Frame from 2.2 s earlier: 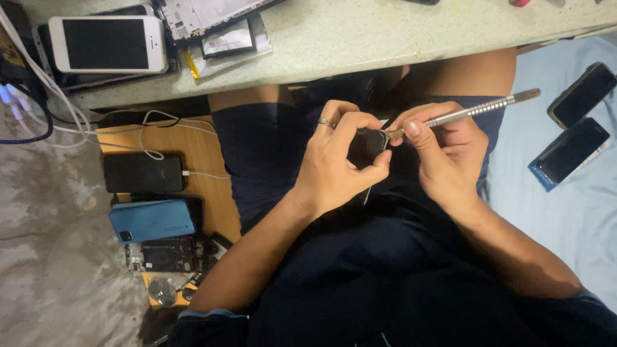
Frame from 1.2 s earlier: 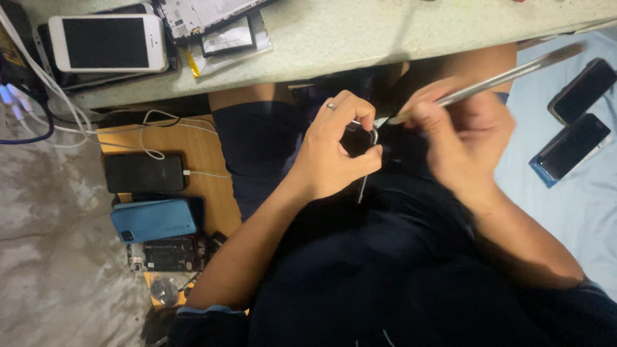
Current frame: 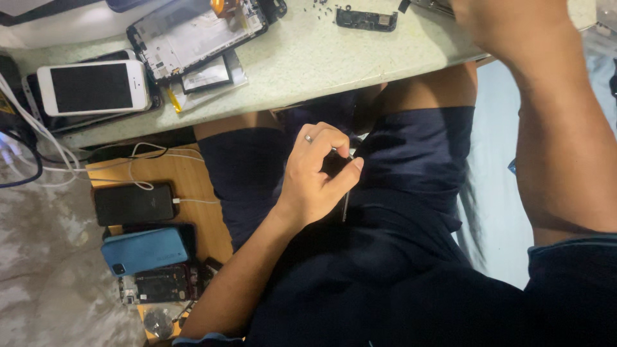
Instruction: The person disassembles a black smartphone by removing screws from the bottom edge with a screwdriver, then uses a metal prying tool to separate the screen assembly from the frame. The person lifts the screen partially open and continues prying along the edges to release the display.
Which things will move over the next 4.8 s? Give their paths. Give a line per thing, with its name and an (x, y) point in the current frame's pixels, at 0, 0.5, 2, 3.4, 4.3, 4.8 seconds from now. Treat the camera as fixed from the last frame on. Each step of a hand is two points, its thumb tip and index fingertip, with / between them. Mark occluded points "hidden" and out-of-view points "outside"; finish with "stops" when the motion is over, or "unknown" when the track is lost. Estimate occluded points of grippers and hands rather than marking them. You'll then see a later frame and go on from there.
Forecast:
black smartphone body: (335, 169) (334, 169) (334, 172) (329, 177) (328, 171) (324, 174)
black phone screen panel: (334, 167) (333, 167) (332, 170) (327, 176) (327, 170) (323, 174)
thin double-ended metal prying tool: hidden hidden hidden (415, 135) (407, 122) (401, 124)
left hand: (358, 162)/(344, 154) (355, 161)/(341, 153) (354, 165)/(340, 157) (348, 178)/(336, 159) (342, 173)/(335, 144) (338, 180)/(331, 138)

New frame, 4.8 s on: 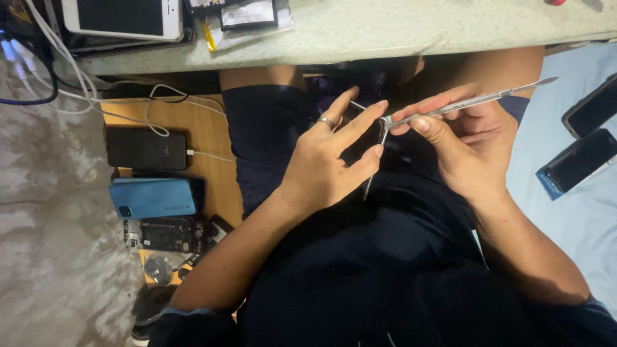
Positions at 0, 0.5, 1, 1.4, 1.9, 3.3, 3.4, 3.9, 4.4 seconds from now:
thin double-ended metal prying tool: (469, 102) (466, 100) (461, 97) (459, 95) (464, 156) (457, 182) (453, 195) (468, 183) (466, 176)
left hand: (377, 154)/(382, 105) (375, 163)/(378, 108) (364, 168)/(375, 103) (361, 167)/(372, 102) (366, 169)/(371, 104) (385, 166)/(352, 92) (385, 164)/(350, 91) (388, 169)/(349, 96) (385, 171)/(352, 95)
right hand: (419, 118)/(427, 113) (416, 117)/(425, 112) (414, 115)/(421, 110) (411, 115)/(420, 107) (408, 146)/(420, 136) (402, 161)/(411, 154) (402, 164)/(415, 161) (409, 165)/(418, 156) (412, 168)/(419, 157)

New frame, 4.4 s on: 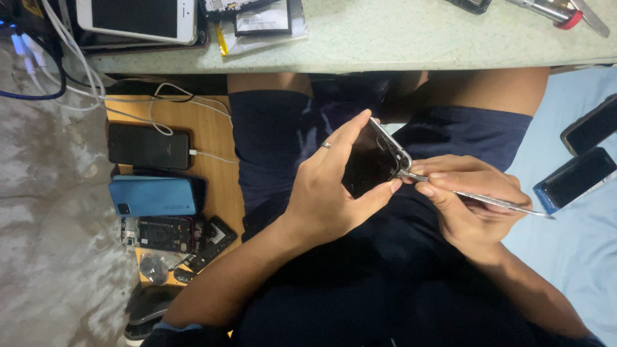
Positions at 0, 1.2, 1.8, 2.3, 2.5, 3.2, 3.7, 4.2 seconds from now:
black smartphone body: (369, 164) (396, 182) (395, 184) (403, 182) (403, 180) (403, 182) (414, 170) (403, 147)
black phone screen panel: (368, 164) (394, 183) (394, 185) (402, 183) (401, 182) (399, 185) (411, 182) (390, 160)
thin double-ended metal prying tool: (477, 197) (512, 167) (499, 195) (504, 153) (505, 155) (502, 141) (533, 181) (535, 226)
left hand: (395, 186)/(367, 111) (417, 201)/(398, 131) (414, 207)/(392, 130) (415, 200)/(403, 134) (418, 199)/(400, 136) (418, 206)/(398, 141) (408, 181)/(412, 158) (415, 168)/(425, 167)
right hand: (422, 185)/(431, 175) (440, 163)/(446, 151) (424, 167)/(436, 161) (444, 154)/(451, 154) (444, 153)/(453, 153) (444, 152)/(451, 149) (460, 175)/(471, 164) (449, 192)/(461, 182)

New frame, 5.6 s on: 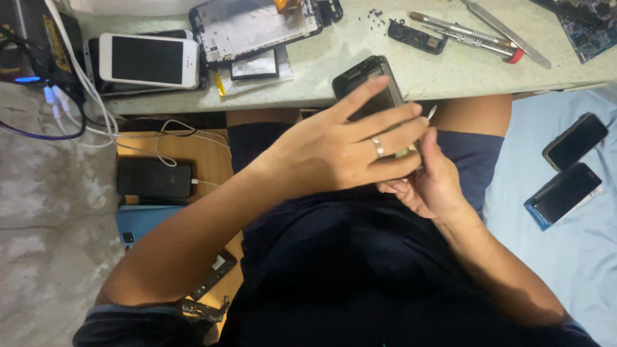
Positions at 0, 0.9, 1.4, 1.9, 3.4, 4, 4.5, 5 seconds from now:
black smartphone body: (376, 108) (378, 110) (381, 107) (390, 102) (437, 103) (424, 104) (399, 104) (359, 118)
black phone screen panel: (366, 108) (347, 109) (331, 108) (317, 110) (289, 72) hidden hidden hidden
thin double-ended metal prying tool: (430, 116) (424, 125) (425, 122) (435, 122) (482, 127) (473, 126) (451, 123) (404, 131)
left hand: (392, 158)/(406, 154) (352, 137)/(357, 147) (347, 133)/(347, 142) (344, 130)/(323, 138) (295, 111)/(241, 58) unknown
right hand: (435, 127)/(386, 140) (412, 122)/(393, 133) (410, 120)/(393, 133) (418, 118)/(401, 136) (463, 121)/(444, 130) (453, 123)/(432, 132) (432, 119)/(413, 133) (390, 132)/(373, 142)

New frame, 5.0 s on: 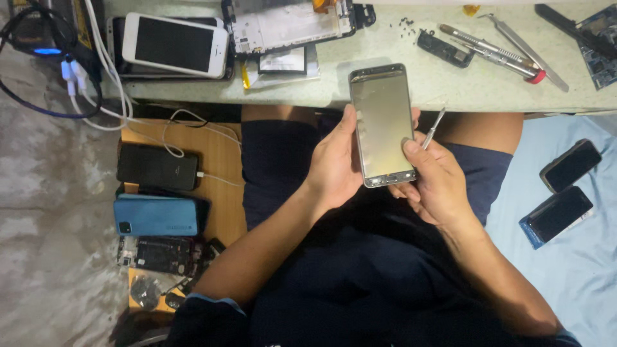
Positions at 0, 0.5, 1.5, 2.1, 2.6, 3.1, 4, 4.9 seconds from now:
black smartphone body: (383, 125) (376, 116) (400, 80) (402, 114) (399, 123) stops
thin double-ended metal prying tool: (427, 141) (471, 134) hidden (532, 41) (541, 24) (548, 29) (548, 29) hidden
silver screwdriver with red cap: (504, 63) (504, 63) (504, 63) (504, 63) (504, 63) (520, 51) (465, 64) (434, 27)
left hand: (346, 108)/(398, 109) (338, 99)/(406, 104) (357, 61)/(420, 57) (365, 86)/(425, 83) (368, 92)/(425, 96) (363, 92)/(421, 96) (367, 100)/(419, 105) (361, 98)/(419, 98)
right hand: (413, 141)/(394, 149) (464, 131)/(435, 142) (515, 128)/(471, 151) (550, 43)/(554, 25) (555, 33)/(559, 20) (532, 72)/(543, 56) (459, 74)/(503, 39) (416, 50)/(423, 25)

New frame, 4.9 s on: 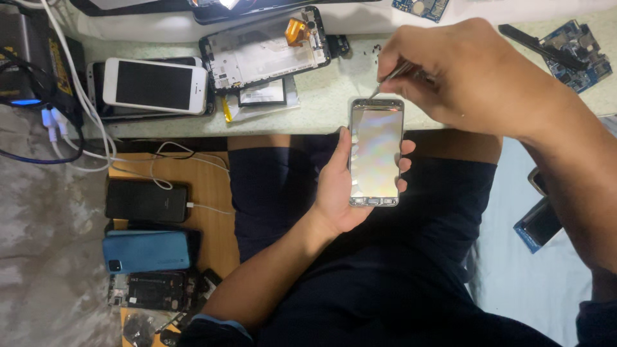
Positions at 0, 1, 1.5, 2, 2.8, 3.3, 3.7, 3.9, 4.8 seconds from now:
silver screwdriver with red cap: (400, 70) (378, 81) (384, 72) (389, 68) (440, 68) (446, 79) (440, 77) (439, 80) (429, 81)
right hand: (387, 88)/(390, 67) (373, 81)/(377, 68) (379, 89)/(369, 67) (381, 92)/(380, 64) (423, 80)/(435, 57) (434, 92)/(443, 68) (424, 92)/(438, 71) (423, 97)/(428, 79) (420, 88)/(427, 78)

